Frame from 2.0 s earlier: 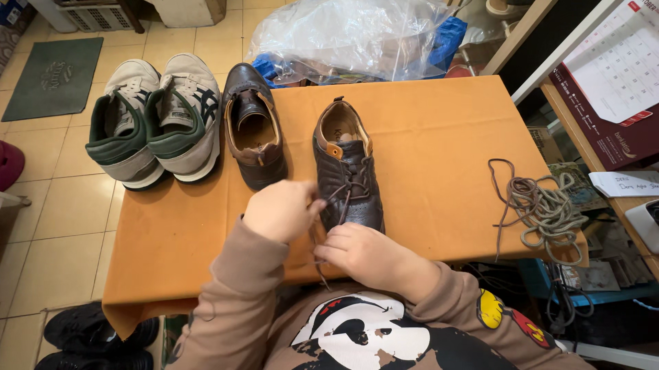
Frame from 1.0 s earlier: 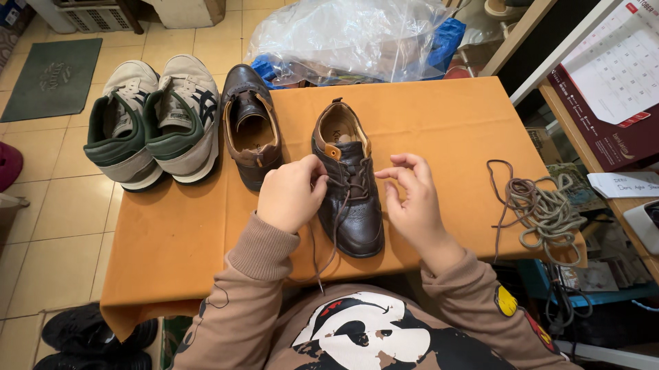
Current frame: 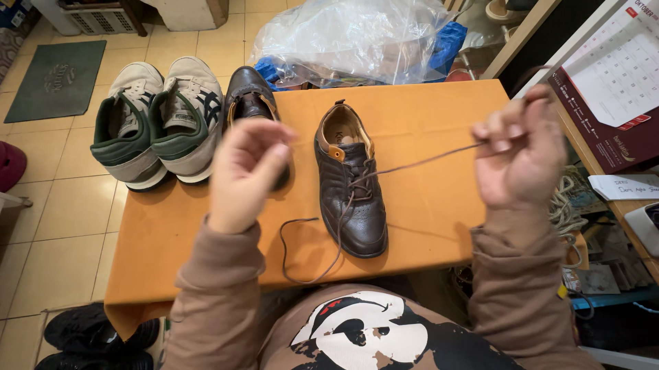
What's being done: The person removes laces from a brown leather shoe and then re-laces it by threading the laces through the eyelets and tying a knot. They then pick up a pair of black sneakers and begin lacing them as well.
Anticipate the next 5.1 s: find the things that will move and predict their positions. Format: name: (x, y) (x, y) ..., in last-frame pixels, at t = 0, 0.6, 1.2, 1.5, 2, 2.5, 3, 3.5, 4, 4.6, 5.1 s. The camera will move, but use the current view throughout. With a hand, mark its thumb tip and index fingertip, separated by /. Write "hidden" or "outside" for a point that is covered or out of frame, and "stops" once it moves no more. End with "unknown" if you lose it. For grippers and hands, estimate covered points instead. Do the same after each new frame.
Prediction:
brown shoelace: (362, 183) (351, 203) (345, 205) (351, 203) (346, 201) (354, 190) (346, 197) (354, 190) (357, 187) (367, 193) (364, 195)
left hand: (285, 150)/(283, 131) (338, 226)/(324, 222) (346, 185)/(354, 175) (341, 187)/(346, 183) (339, 195)/(342, 184) (339, 194)/(342, 183) (338, 195)/(340, 183) (335, 194)/(339, 182) (334, 194)/(337, 183) (332, 190)/(344, 182) (340, 188)/(342, 182)
right hand: (548, 105)/(531, 108) (398, 236)/(383, 220) (361, 197)/(363, 191) (372, 188)/(375, 188) (359, 194)/(361, 184) (397, 176)/(401, 165) (359, 195)/(363, 191) (397, 185)/(387, 170) (388, 172)/(398, 180) (398, 178)/(399, 170) (384, 190)/(385, 193)

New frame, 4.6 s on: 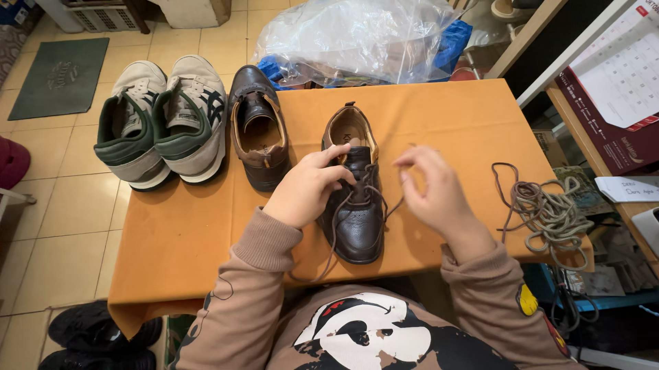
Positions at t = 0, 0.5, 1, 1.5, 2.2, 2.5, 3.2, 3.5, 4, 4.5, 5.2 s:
brown shoelace: (371, 192) (367, 193) (367, 193) (370, 185) (363, 181) (361, 185) (358, 190) (362, 197) (358, 182) (358, 214) (351, 203)
left hand: (335, 189)/(348, 180) (343, 187)/(345, 180) (332, 175)/(336, 168) (316, 168)/(327, 134) (353, 231)/(356, 164) (359, 233)/(361, 164) (349, 219)/(356, 161) (346, 215)/(352, 155) (346, 219)/(355, 158) stops
right hand: (402, 177)/(403, 169) (388, 189)/(389, 192) (398, 188)/(397, 188) (431, 168)/(431, 129) (359, 209)/(358, 205) (365, 207)/(366, 205) (363, 207)/(364, 208) (382, 219)/(384, 223) (345, 204)/(359, 203) (391, 268)/(399, 268) (348, 210)/(357, 208)

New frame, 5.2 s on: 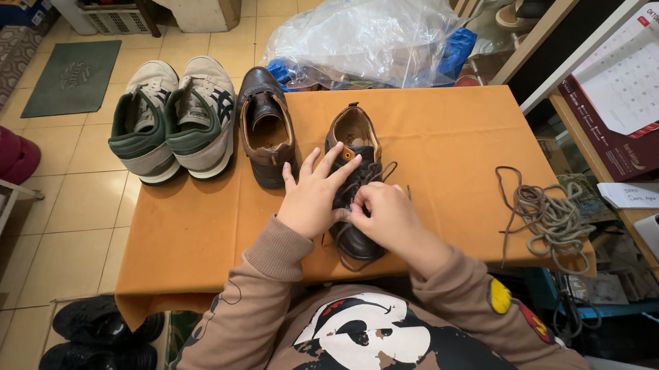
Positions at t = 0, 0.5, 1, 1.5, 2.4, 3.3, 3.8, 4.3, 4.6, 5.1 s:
brown shoelace: (355, 203) (358, 227) (360, 222) (363, 199) (358, 196) (374, 213) (380, 222) (390, 221) (406, 206) (376, 208)
left hand: (346, 220)/(358, 159) (349, 225)/(360, 159) (345, 224)/(359, 161) (353, 209)/(348, 187) (333, 207)/(326, 205) (370, 220)/(375, 178) (371, 219)/(373, 176) (375, 224)/(375, 174) (379, 226)/(376, 177) (376, 226)/(368, 189)
right hand: (352, 210)/(361, 209) (361, 212)/(374, 210) (361, 233)/(369, 234) (374, 202)/(377, 188) (362, 213)/(363, 202) (377, 220)/(384, 227) (386, 206)/(390, 213) (426, 246)/(435, 249) (477, 208)/(478, 216) (377, 211)/(387, 206)

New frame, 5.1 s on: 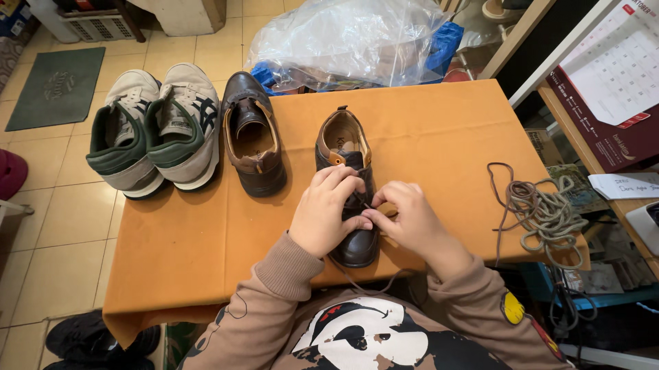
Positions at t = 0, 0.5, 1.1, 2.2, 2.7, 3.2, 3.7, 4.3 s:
brown shoelace: (369, 208) (373, 207) (369, 206) (364, 278) (370, 206) (393, 180) (526, 177) (507, 164)
left hand: (369, 226)/(359, 190) (369, 227)/(364, 187) (360, 208)/(354, 196) (334, 198)/(338, 190) (379, 244)/(394, 198) (350, 172)/(364, 171) (524, 180)/(512, 142) (511, 200)/(515, 184)
right hand: (370, 211)/(380, 205) (385, 214)/(393, 214) (372, 210)/(373, 204) (368, 293)/(370, 280) (387, 194)/(378, 193) (404, 205)/(404, 172) (517, 177)/(518, 170) (513, 189)/(519, 168)

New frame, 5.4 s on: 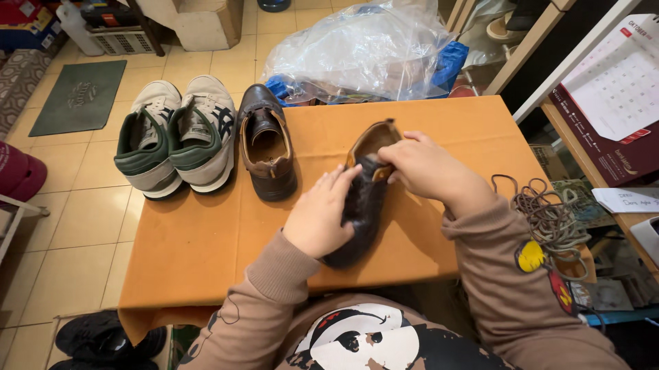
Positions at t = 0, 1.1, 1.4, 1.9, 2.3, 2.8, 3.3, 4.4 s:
brown leather shoe: (364, 193) (357, 168) (361, 170) (317, 112) (306, 112) (304, 120) (299, 111) (293, 108)
brown leather shoe: (267, 142) (267, 142) (267, 142) (267, 142) (267, 142) (258, 132) (253, 121) (263, 113)
left hand: (350, 223)/(356, 165) (352, 189)/(336, 175) (373, 226)/(344, 189) (329, 172)/(307, 144) (328, 177)/(309, 149) (286, 179)/(283, 151) (279, 172)/(265, 149) (284, 162)/(266, 124)
right hand: (394, 177)/(388, 167) (387, 163)/(397, 134) (385, 232)/(396, 177) (322, 169)/(341, 142) (312, 168)/(330, 139) (305, 181)/(328, 134) (299, 170)/(324, 131) (298, 163)/(319, 115)

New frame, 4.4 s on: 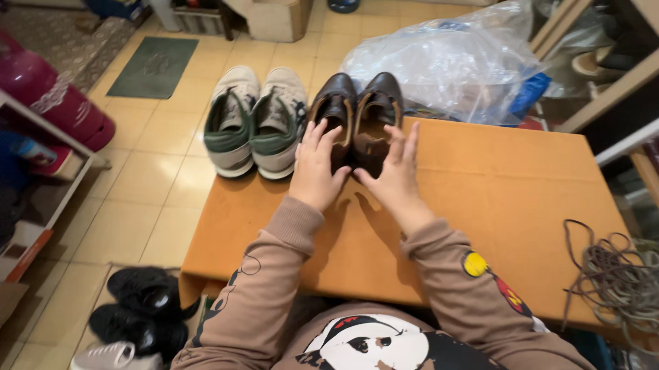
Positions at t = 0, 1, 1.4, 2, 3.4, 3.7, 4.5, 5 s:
brown leather shoe: (378, 121) outside stops
brown leather shoe: (332, 118) outside stops
black sneaker: (149, 292) (149, 292) (339, 192) (338, 192) (334, 159) (409, 179) (439, 266) (400, 283)
black sneaker: (136, 329) (136, 329) (309, 204) (308, 200) (286, 207) (337, 211) (387, 248) (376, 237)
left hand: (346, 169)/(337, 130) (331, 235)/(319, 201) (330, 258)/(315, 233) (335, 240)/(333, 218) (343, 270)/(349, 253) (374, 326)/(385, 304) (383, 312)/(393, 302) (348, 295)/(374, 284)
right hand: (357, 172)/(389, 128) (335, 244)/(317, 211) (344, 262)/(337, 237) (351, 266)/(340, 230) (370, 270)/(364, 255) (410, 331)/(405, 319) (386, 348)/(404, 316) (448, 235)/(450, 220)

